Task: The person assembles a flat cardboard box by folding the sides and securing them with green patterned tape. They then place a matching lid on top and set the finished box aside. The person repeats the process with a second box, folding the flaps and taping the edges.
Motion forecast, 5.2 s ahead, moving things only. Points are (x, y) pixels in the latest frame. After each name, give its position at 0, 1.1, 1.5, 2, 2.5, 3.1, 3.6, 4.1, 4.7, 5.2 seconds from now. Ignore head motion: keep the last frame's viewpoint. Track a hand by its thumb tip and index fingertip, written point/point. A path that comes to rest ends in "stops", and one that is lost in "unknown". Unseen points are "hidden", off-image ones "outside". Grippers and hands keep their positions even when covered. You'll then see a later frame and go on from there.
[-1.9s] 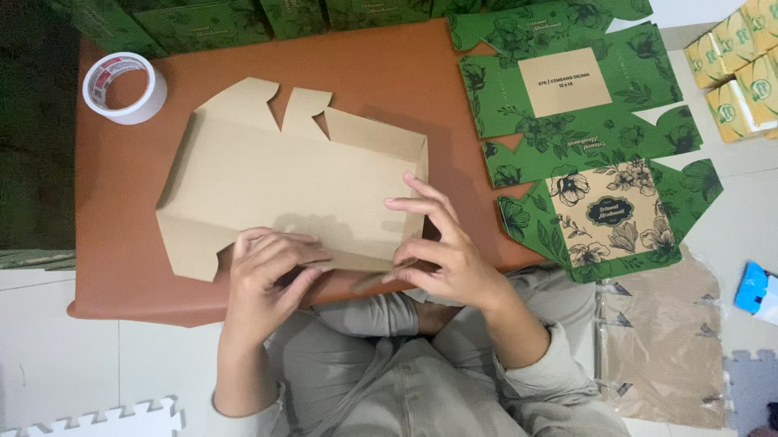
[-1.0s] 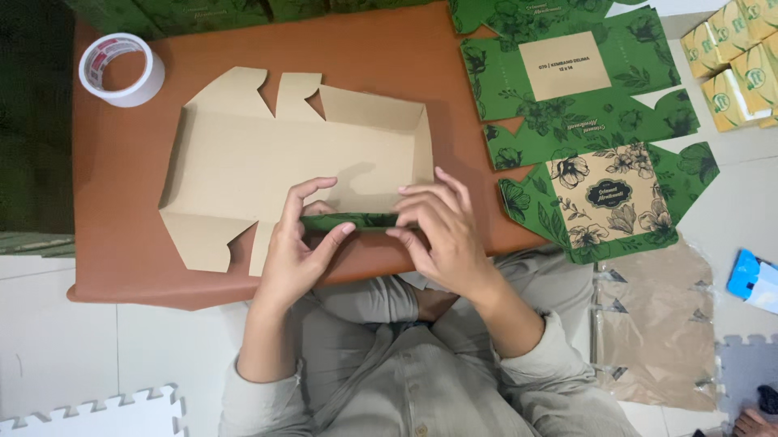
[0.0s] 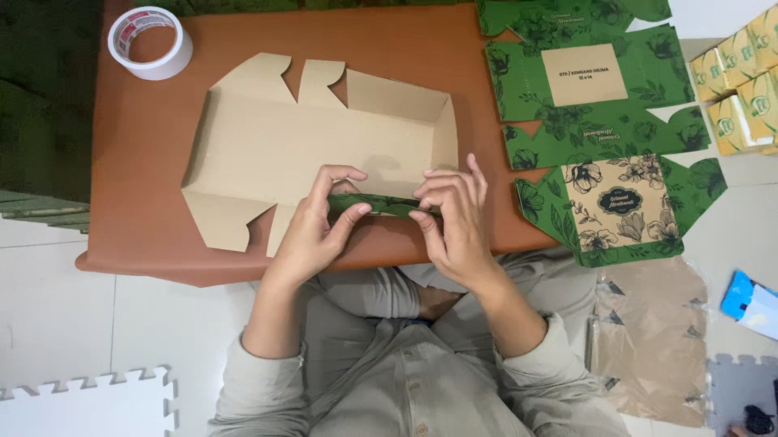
green floral cardboard box: (323, 148) (314, 146) (311, 148) (316, 147) (319, 150) (319, 150) (348, 121) (349, 126) (362, 120) (348, 142)
left hand: (366, 207)/(361, 177) (374, 206)/(372, 206) (374, 204)/(376, 206) (375, 204)/(387, 209) (375, 203)/(386, 210) (365, 200)/(389, 212) (296, 216)/(263, 191) (270, 162)/(219, 133) (344, 219)/(339, 213) (357, 263)/(352, 273)
right hand: (410, 209)/(422, 211) (419, 201)/(427, 199) (405, 207)/(407, 206) (407, 196)/(401, 183) (403, 212)/(399, 206) (398, 214)/(391, 210) (364, 230)/(361, 210) (436, 144)/(439, 108) (410, 223)/(434, 175) (428, 168)/(448, 133)

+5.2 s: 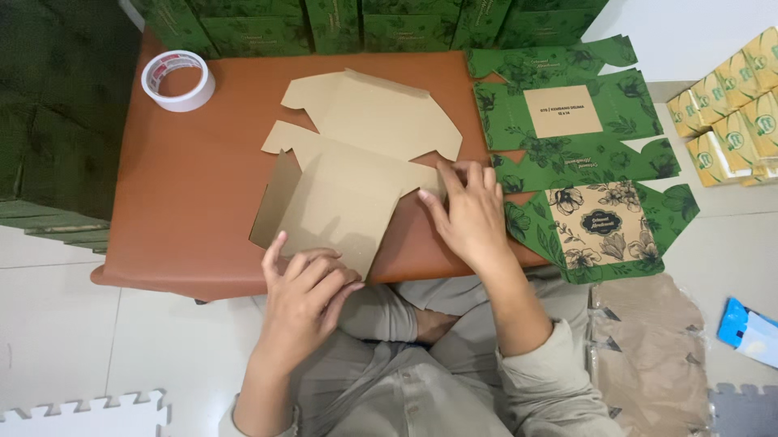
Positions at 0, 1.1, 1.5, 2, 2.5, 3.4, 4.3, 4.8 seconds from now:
green floral cardboard box: (350, 168) (332, 164) (344, 158) (342, 156) (338, 157) (324, 163) (313, 166) (313, 157)
left hand: (355, 276)/(350, 285) (325, 221)/(324, 228) (327, 224)/(327, 227) (330, 226)/(337, 224) (337, 222)/(335, 227) (337, 224)/(333, 227) (236, 188)/(196, 132) (237, 135)/(224, 137)
right hand: (422, 192)/(440, 162) (387, 206)/(375, 211) (383, 202)/(377, 201) (373, 200)/(364, 207) (370, 206)/(360, 213) (352, 227)/(337, 219) (370, 114)/(382, 40) (354, 103)/(368, 112)

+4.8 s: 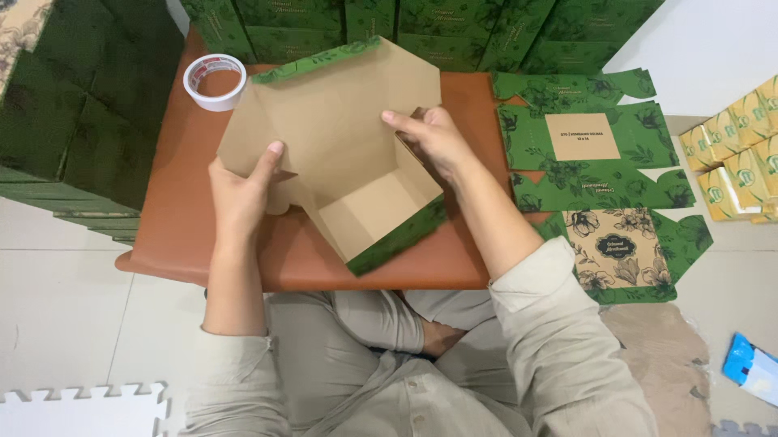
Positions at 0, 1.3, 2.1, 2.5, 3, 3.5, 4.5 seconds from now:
green floral cardboard box: (346, 164) (358, 158) (354, 169) (360, 171) (366, 169) (363, 174) (359, 171)
left hand: (282, 138)/(267, 139) (318, 175)/(294, 154) (297, 195)/(286, 189) (306, 228)/(307, 189) (335, 209)/(332, 171) (322, 204)/(323, 183) (335, 278)/(346, 240)
right hand: (389, 116)/(400, 125) (409, 100)/(406, 133) (395, 114)/(410, 128) (407, 124)/(423, 136) (413, 132)/(431, 134) (407, 142)/(399, 129) (373, 257)/(365, 243)

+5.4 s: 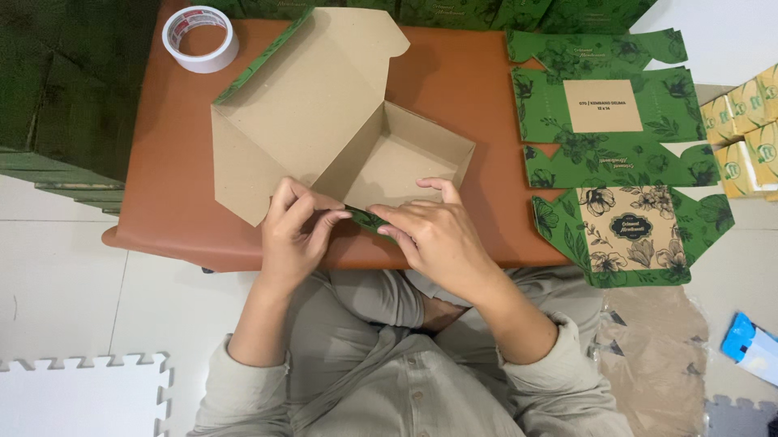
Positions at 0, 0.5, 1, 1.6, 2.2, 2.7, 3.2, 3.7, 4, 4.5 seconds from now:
left hand: (348, 209)/(341, 207) (356, 211)/(351, 213) (356, 214)/(358, 213) (350, 217)/(348, 215) (346, 217)/(350, 213) (339, 215)/(345, 206) (349, 217)/(360, 218) (348, 228)/(354, 230) (349, 224)/(359, 223) (351, 217)/(366, 215)
right hand: (382, 228)/(373, 212) (382, 226)/(375, 214) (379, 231)/(365, 210) (375, 234)/(357, 220) (361, 234)/(356, 221) (378, 241)/(370, 219) (382, 238)/(366, 228) (378, 239)/(359, 228) (377, 237)/(360, 223) (375, 235)/(358, 221)

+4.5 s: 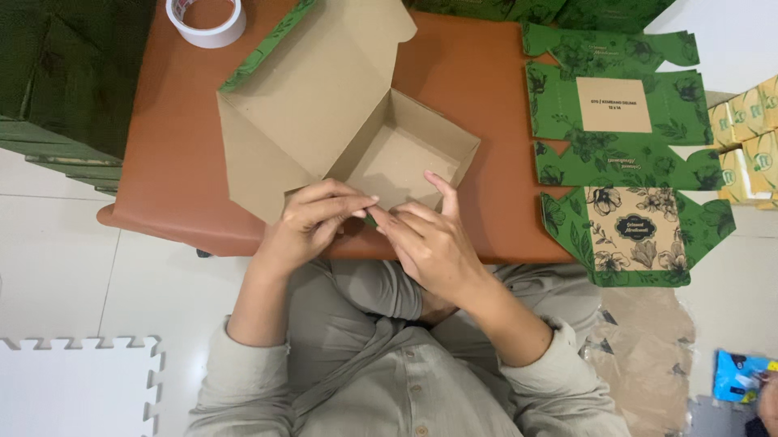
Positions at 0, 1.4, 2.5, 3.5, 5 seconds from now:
green floral cardboard box: (361, 131) (392, 107) (419, 67) (428, 84) (431, 67)
left hand: (361, 205)/(376, 204) (379, 170)/(398, 144) (342, 9)/outside (386, 91)/(387, 23) (380, 112)/(382, 90)
right hand: (384, 224)/(368, 209) (402, 189)/(390, 171) (514, 23)/outside (478, 85)/(493, 27) (487, 106)/(476, 82)

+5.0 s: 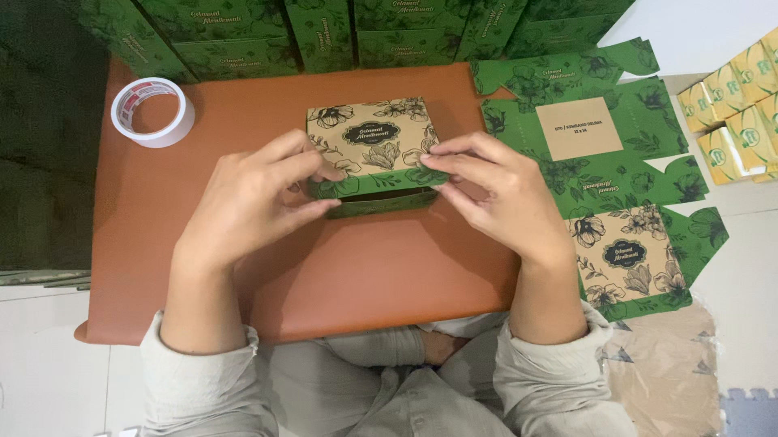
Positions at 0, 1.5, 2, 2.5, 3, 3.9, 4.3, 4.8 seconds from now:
green floral cardboard box: (374, 155) (371, 150) (371, 150) (371, 151) (373, 150) (372, 151) (376, 144) (376, 134)
left hand: (333, 203)/(329, 184) (322, 207)/(318, 198) (321, 207)/(319, 201) (320, 206)/(319, 203) (319, 205)/(319, 199) (343, 220)/(289, 125) (360, 205)/(300, 117) (373, 194)/(310, 102)
right hand: (440, 180)/(423, 161) (437, 184)/(434, 182) (437, 186)/(434, 191) (439, 184)/(433, 192) (441, 187)/(435, 193) (401, 208)/(446, 120) (404, 193)/(436, 116) (395, 189)/(439, 106)

